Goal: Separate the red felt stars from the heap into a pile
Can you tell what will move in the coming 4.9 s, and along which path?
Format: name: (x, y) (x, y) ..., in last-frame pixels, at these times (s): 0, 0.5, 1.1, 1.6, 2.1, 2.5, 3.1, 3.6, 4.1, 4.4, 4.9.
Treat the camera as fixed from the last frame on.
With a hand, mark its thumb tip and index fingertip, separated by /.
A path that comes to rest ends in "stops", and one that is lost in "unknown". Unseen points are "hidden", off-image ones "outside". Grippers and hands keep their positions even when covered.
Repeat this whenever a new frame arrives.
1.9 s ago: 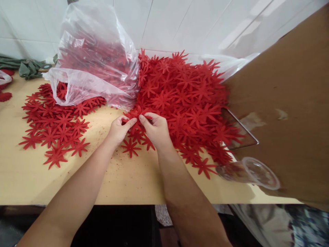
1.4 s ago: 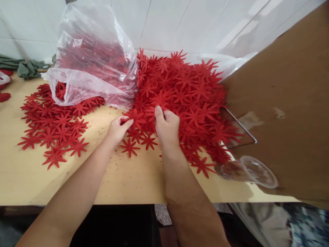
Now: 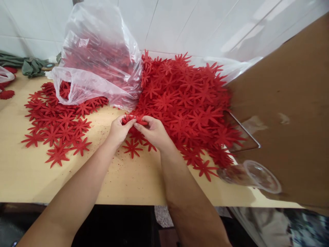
red felt star: hidden hidden hidden (146, 114) (153, 114) hidden hidden hidden hidden hidden hidden
red felt star: hidden hidden hidden hidden hidden hidden (153, 113) (147, 115) (158, 110) hidden hidden
left hand: (136, 120)/(133, 119) (133, 120)/(132, 120) (133, 117)/(130, 122) (137, 120)/(138, 122) (133, 123)/(137, 118) (134, 117)/(132, 121) (136, 122)/(139, 116) (135, 118)/(135, 121) (136, 115)/(134, 124) (133, 114)/(134, 120) (138, 120)/(140, 120)
right hand: (132, 125)/(135, 126) (154, 111)/(154, 121) (138, 118)/(139, 114) (146, 114)/(146, 119) (150, 113)/(151, 117) (141, 116)/(143, 112) (150, 114)/(149, 113) (145, 114)/(148, 119) (160, 108)/(153, 121) (154, 112)/(160, 104) (140, 117)/(139, 117)

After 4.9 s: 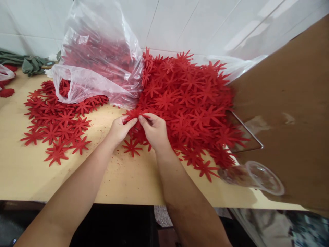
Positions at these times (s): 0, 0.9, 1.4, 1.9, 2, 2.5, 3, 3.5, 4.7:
small stack of red felt stars: (135, 115) (135, 118) (160, 112) hidden hidden hidden hidden hidden hidden
left hand: (137, 119)/(140, 119) (120, 107)/(134, 110) (132, 115)/(135, 110) (133, 123)/(140, 121) (132, 123)/(137, 119) (126, 121)/(129, 118) (123, 121)/(125, 118) (107, 112)/(121, 109) (129, 117)/(134, 109)
right hand: (139, 116)/(139, 116) (140, 117)/(148, 106) (156, 116)/(157, 108) (90, 134)/(91, 125) (79, 140)/(79, 128) (77, 128)/(73, 114) (73, 123)/(70, 118) (92, 103)/(95, 100) (128, 128)/(129, 117)

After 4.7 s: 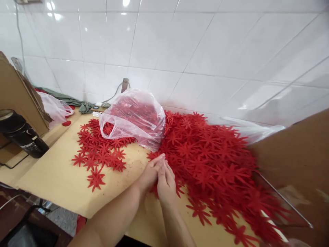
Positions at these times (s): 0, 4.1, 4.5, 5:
left hand: (161, 160)/(164, 153) (168, 173)/(177, 165) (165, 175)/(174, 166) (166, 177)/(174, 170)
right hand: (160, 168)/(159, 158) (184, 186)/(176, 162) (168, 187)/(164, 165) (176, 176)/(164, 163)

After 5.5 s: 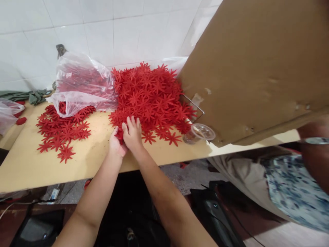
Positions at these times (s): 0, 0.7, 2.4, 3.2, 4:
thick stack of red felt stars: (121, 134) (122, 128) (109, 125) (107, 117) (117, 116)
left hand: (118, 127)/(122, 125) (117, 127)/(125, 122) (109, 118)/(113, 118) (97, 113)/(105, 111) (119, 114)/(117, 114)
right hand: (122, 127)/(124, 120) (145, 127)/(141, 124) (110, 128)/(109, 125) (112, 117)/(113, 117) (119, 114)/(121, 115)

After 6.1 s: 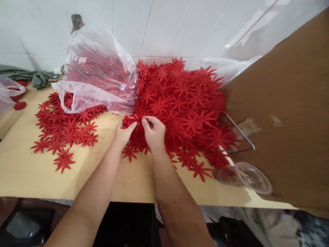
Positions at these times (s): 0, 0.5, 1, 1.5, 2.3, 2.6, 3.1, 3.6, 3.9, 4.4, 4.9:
left hand: (138, 122)/(134, 119) (139, 125)/(136, 122) (135, 123)/(133, 121) (135, 122)/(133, 120) (135, 119)/(135, 118) (144, 123)/(142, 121) (140, 123)/(135, 121) (146, 127)/(142, 124) (140, 123)/(135, 121) (148, 127)/(143, 123) (145, 126)/(140, 123)
right hand: (143, 119)/(142, 119) (146, 121)/(148, 116) unknown

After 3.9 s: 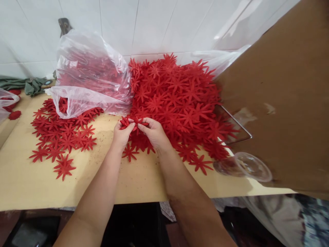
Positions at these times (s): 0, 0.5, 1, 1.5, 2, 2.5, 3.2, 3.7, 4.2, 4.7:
thick stack of red felt stars: (130, 122) (131, 123) (132, 123) (130, 122) (130, 121) (130, 122) (132, 120) (120, 120) (130, 121) (131, 122)
red felt star: hidden hidden hidden hidden hidden hidden (141, 116) (149, 117) hidden hidden
left hand: (136, 123)/(131, 121) (145, 127)/(140, 123) (141, 125)/(137, 123) (137, 123)/(133, 121) (137, 123)/(133, 120) (136, 122)/(132, 120) (139, 121)/(135, 120) (125, 118)/(123, 119) (138, 122)/(134, 123) (139, 123)/(135, 121)
right hand: (136, 124)/(137, 123) (146, 116)/(145, 126) (144, 118)/(141, 123) (147, 115)/(143, 117) (139, 121)/(140, 121) (141, 120)/(141, 120) (139, 120)/(132, 123) (149, 115)/(149, 123) (156, 120)/(151, 115) (144, 118)/(143, 123)

